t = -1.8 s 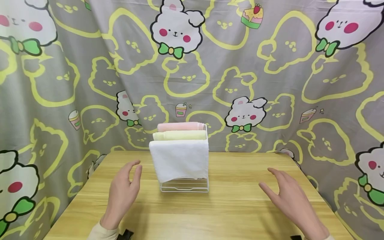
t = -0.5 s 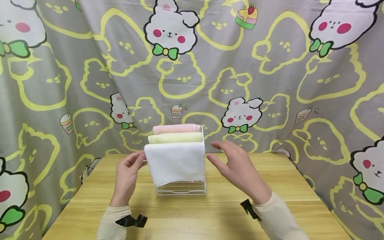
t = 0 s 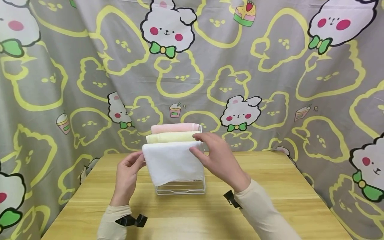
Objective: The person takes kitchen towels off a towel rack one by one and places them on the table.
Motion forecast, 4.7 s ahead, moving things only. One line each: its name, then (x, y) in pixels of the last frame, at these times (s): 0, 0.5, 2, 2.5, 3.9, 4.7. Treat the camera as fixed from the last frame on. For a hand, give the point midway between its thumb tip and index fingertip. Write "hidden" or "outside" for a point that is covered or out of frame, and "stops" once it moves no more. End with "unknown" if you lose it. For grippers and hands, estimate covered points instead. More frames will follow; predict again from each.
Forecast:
white towel: (175, 163) (175, 163) (173, 164) (173, 163) (174, 158) (176, 154)
right hand: (192, 144) (185, 143) (173, 147) (173, 146) (174, 141) (179, 136)

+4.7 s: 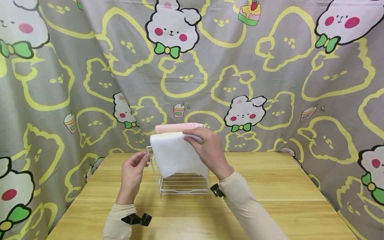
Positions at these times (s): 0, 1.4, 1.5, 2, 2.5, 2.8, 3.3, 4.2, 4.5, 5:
white towel: (179, 153) (183, 146) (184, 146) (186, 143) (187, 141) (190, 138) (196, 137) (211, 141) (217, 142) (228, 145)
right hand: (183, 136) (192, 127) (193, 127) (197, 125) (198, 123) (201, 121) (211, 120) (229, 121) (237, 121) (249, 127)

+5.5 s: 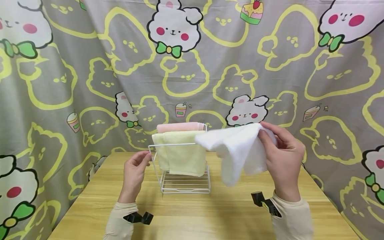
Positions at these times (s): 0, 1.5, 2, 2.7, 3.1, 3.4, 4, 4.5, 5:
white towel: (239, 149) (237, 166) (235, 170) (232, 175) (230, 171) stops
right hand: (262, 128) (247, 147) (244, 152) (240, 157) (238, 153) (237, 152) stops

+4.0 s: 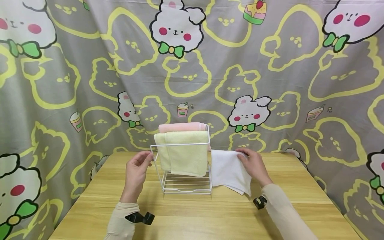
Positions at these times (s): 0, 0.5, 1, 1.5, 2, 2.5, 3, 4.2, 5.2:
right hand: (238, 153) (238, 152) (237, 152) (237, 151) (235, 148) (227, 139) (217, 132) (192, 130) (185, 133)

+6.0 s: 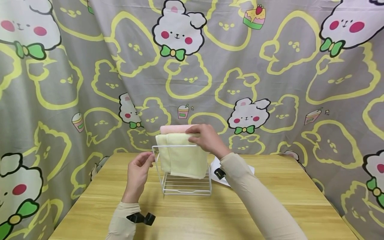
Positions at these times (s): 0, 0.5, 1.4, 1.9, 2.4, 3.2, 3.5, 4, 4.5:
pale yellow towel: (182, 155) (182, 154) (182, 151) (183, 148) (185, 142) (192, 130) (199, 124) (209, 117) (236, 123)
right hand: (186, 137) (187, 136) (187, 132) (188, 127) (191, 121) (205, 107) (214, 101) (230, 92) (255, 93)

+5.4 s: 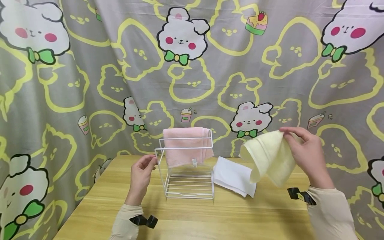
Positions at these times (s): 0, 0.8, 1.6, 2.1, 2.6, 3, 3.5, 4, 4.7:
pale yellow towel: (270, 155) (293, 187) (284, 180) (280, 179) stops
right hand: (284, 131) (301, 160) (288, 155) (281, 156) (279, 157) (283, 155) (274, 147) (255, 137) (229, 128)

